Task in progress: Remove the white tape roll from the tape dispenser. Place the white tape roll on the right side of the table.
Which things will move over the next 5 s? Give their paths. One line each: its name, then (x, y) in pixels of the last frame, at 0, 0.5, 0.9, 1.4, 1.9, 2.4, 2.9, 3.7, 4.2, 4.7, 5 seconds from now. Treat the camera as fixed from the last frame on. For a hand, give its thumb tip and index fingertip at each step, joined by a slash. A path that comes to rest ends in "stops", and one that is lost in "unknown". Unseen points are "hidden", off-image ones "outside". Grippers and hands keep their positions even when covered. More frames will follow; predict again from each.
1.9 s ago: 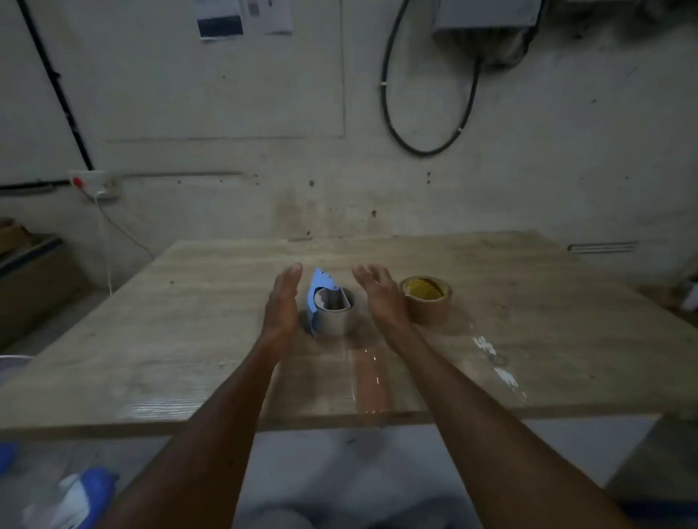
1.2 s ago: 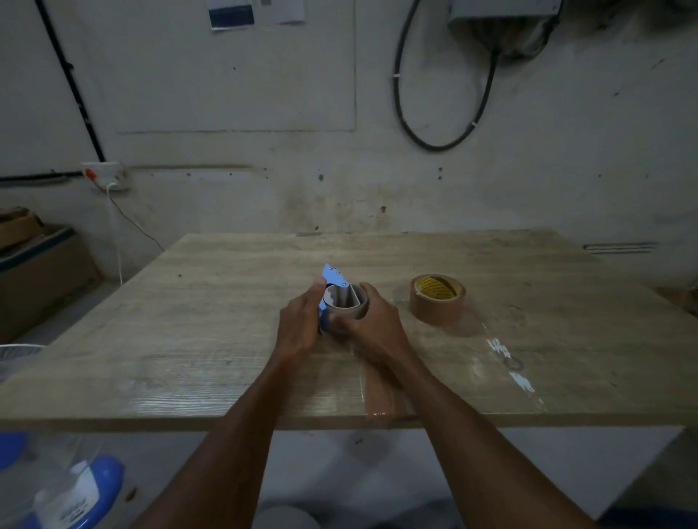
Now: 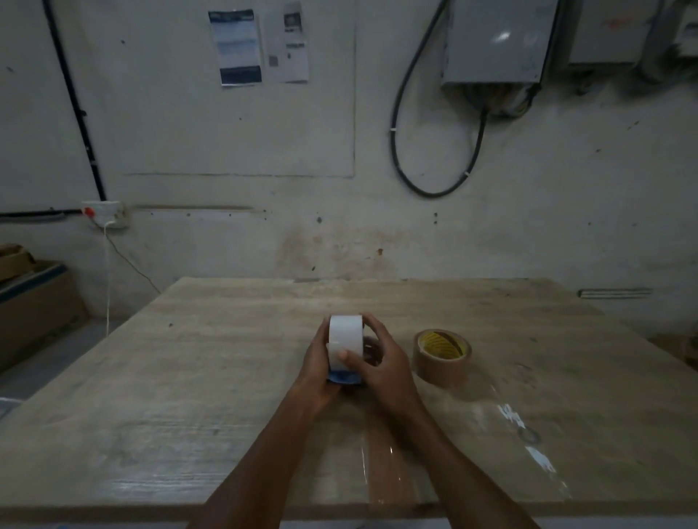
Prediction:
blue tape dispenser: (345, 362) (341, 367) (342, 365) (343, 359) (341, 358) (339, 358) (335, 346) (329, 344) (327, 341) (334, 341) (334, 341)
white tape roll: (346, 340) (343, 343) (344, 340) (343, 329) (339, 328) (347, 330) (370, 324) (458, 281) (520, 289) (556, 303) (542, 311)
left hand: (335, 323)/(353, 335) (324, 323)/(349, 333) (323, 322)/(351, 334) (324, 323)/(354, 330) (320, 327)/(351, 334) (330, 325)/(357, 333) (319, 324)/(344, 329) (313, 326)/(340, 326) (313, 329)/(338, 327) (322, 324)/(347, 320) (325, 322)/(352, 322)
right hand: (339, 350)/(361, 311) (337, 359)/(339, 347) (339, 353)/(339, 343) (337, 313)/(340, 315) (332, 336)/(361, 293) (339, 324)/(354, 295) (381, 300)/(377, 294) (465, 272)/(457, 275) (533, 277)/(532, 288) (535, 308)/(586, 301) (523, 319)/(571, 310)

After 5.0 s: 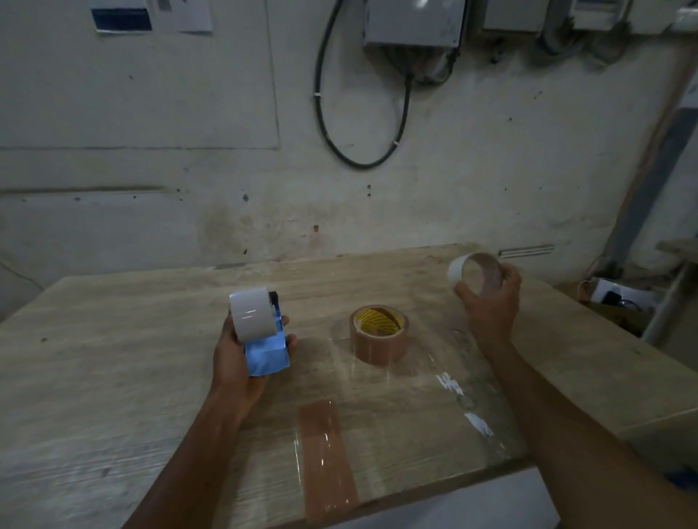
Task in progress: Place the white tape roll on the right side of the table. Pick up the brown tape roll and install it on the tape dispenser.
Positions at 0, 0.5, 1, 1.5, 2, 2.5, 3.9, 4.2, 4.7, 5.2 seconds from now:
blue tape dispenser: (260, 334) (260, 335) (262, 335) (264, 336) (265, 335) (265, 336) (268, 339) stops
white tape roll: (474, 276) (473, 293) (469, 299) stops
brown tape roll: (380, 334) (380, 334) (380, 334) (380, 334) (380, 334) (373, 332) (338, 306) (336, 308) (300, 320) (286, 328)
left hand: (247, 313)/(278, 309) (248, 310)/(274, 310) (248, 319)/(282, 310) (250, 319)/(282, 312) (249, 308)/(277, 315) (243, 313)/(277, 314) (259, 311)/(284, 306) (253, 311)/(282, 307) (254, 312)/(285, 315) (257, 300)/(269, 305)
right hand: (456, 285)/(499, 271) (451, 294)/(474, 286) (447, 295)/(479, 292) (464, 287)/(492, 277) (420, 287)/(427, 278) (347, 333)/(374, 315) (355, 293)/(356, 274) (354, 303)/(348, 286) (319, 298)/(300, 307) (308, 306)/(293, 306)

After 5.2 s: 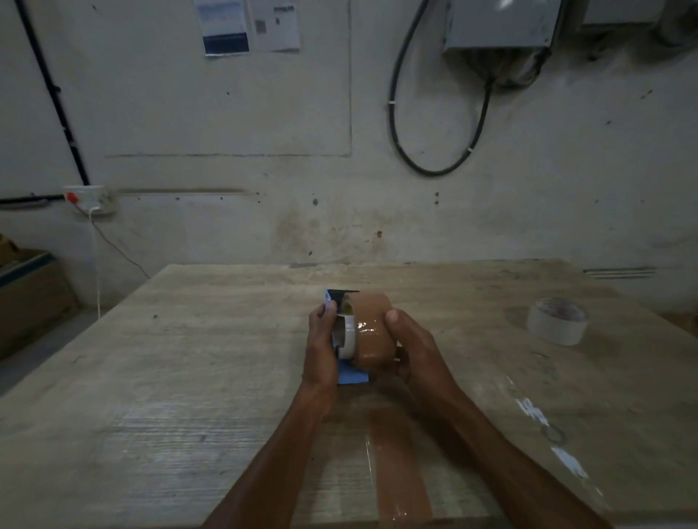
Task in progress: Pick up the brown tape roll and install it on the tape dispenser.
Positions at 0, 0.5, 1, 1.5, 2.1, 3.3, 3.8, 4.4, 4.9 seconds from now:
brown tape roll: (369, 330) (359, 330) (353, 333) (345, 338) (348, 340) (359, 343) (366, 343) (371, 342) (374, 345)
left hand: (336, 300)/(343, 306) (321, 301)/(338, 306) (320, 302)/(349, 314) (313, 304)/(347, 320) (320, 303)/(359, 321) (330, 305)/(356, 316) (355, 311)/(364, 322) (375, 330)/(361, 311) (377, 349)/(357, 304)
right hand: (387, 311)/(370, 309) (381, 318)/(360, 330) (361, 329)/(349, 332) (347, 346)/(340, 348) (358, 337)/(348, 344) (363, 305)/(359, 299) (372, 302)/(370, 302) (374, 297)/(377, 305) (381, 290)/(381, 299)

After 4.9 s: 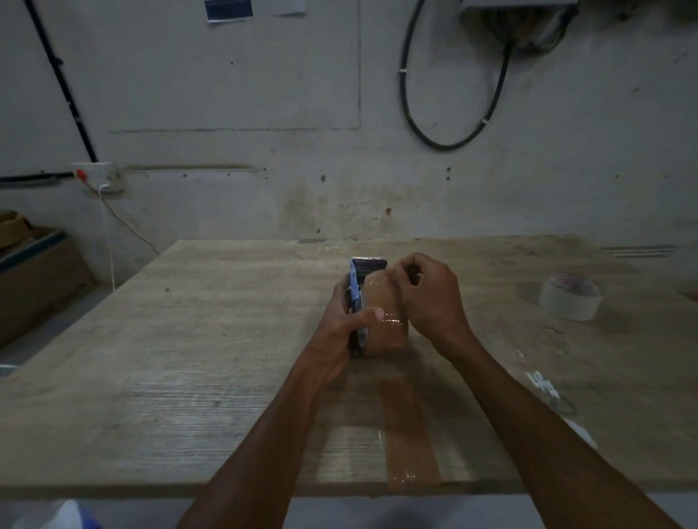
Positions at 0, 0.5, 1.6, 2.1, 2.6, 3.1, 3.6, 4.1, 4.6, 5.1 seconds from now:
brown tape roll: (384, 316) (376, 324) (378, 327) (371, 330) (383, 336) (377, 339) stops
left hand: (387, 320)/(367, 277) (376, 297)/(357, 274) (382, 301)/(366, 276) (372, 302)/(357, 275) (390, 320)/(376, 279) (384, 303)/(378, 280) (382, 296)/(380, 284) (379, 301)/(376, 283) (379, 294)/(377, 286) (380, 300)/(380, 290)
right hand: (391, 262)/(392, 272) (382, 268)/(377, 277) (382, 269)/(382, 275) (389, 271)/(385, 285) (405, 267)/(402, 278) (398, 276)/(390, 287) (374, 280)/(385, 285) (391, 280)/(390, 297) (391, 285)/(386, 292) (386, 276)/(381, 277)

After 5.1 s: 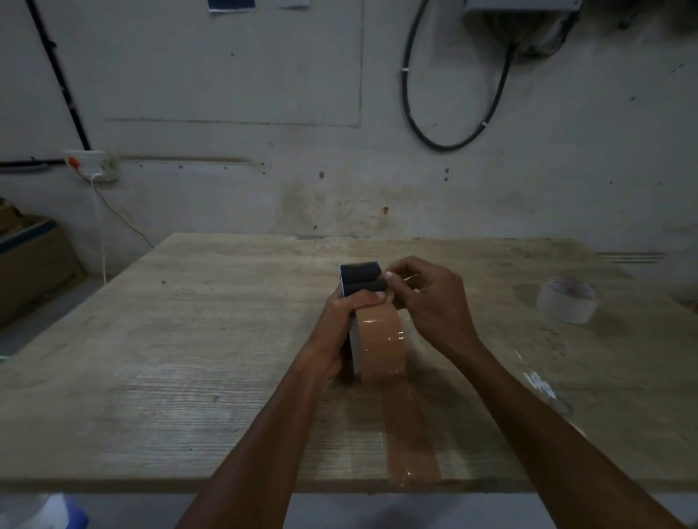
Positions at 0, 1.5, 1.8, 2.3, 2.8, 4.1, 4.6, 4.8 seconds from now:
brown tape roll: (380, 341) (382, 346) (384, 346) (386, 347) (387, 347) (390, 343) (400, 325) (405, 316)
left hand: (383, 299)/(382, 288) (379, 300)/(377, 288) (376, 299)/(372, 284) (379, 296)/(379, 291) (382, 295)/(382, 291) (391, 296)/(386, 294) (371, 284)/(379, 299) (371, 285)/(381, 296)
right hand: (390, 275)/(384, 275) (383, 268)/(372, 269) (380, 263)/(372, 265) (371, 263)/(363, 259) (362, 261)/(355, 259) (390, 226)/(382, 223) (362, 393)/(362, 361) (364, 364)/(366, 328)

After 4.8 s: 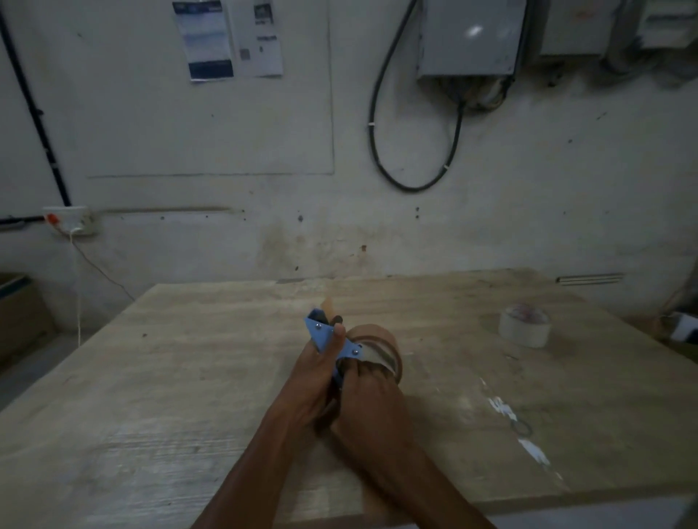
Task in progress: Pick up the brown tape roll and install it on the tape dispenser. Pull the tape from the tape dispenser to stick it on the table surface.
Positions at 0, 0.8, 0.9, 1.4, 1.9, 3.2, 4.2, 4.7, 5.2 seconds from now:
blue tape dispenser: (337, 345) (360, 349) (361, 350) (368, 358) (372, 353) (393, 450) (388, 457) (388, 453) (396, 490)
brown tape roll: (374, 352) hidden hidden hidden (358, 391) (408, 509) (407, 520) (405, 516) outside
left hand: (341, 325)/(351, 334) (362, 279)/(368, 292) (367, 287)/(369, 295) (358, 297)/(361, 302) (353, 298)/(365, 304) (379, 383)/(354, 381) (355, 378)/(352, 375) (393, 407)/(400, 365) (394, 389)/(401, 362)
right hand: (339, 401)/(340, 366) (359, 372)/(364, 347) (361, 374)/(366, 346) (366, 345)/(366, 363) (365, 325)/(371, 329) (382, 423)/(381, 455) (374, 433)/(377, 453) (373, 440)/(367, 458) (377, 456)/(380, 474)

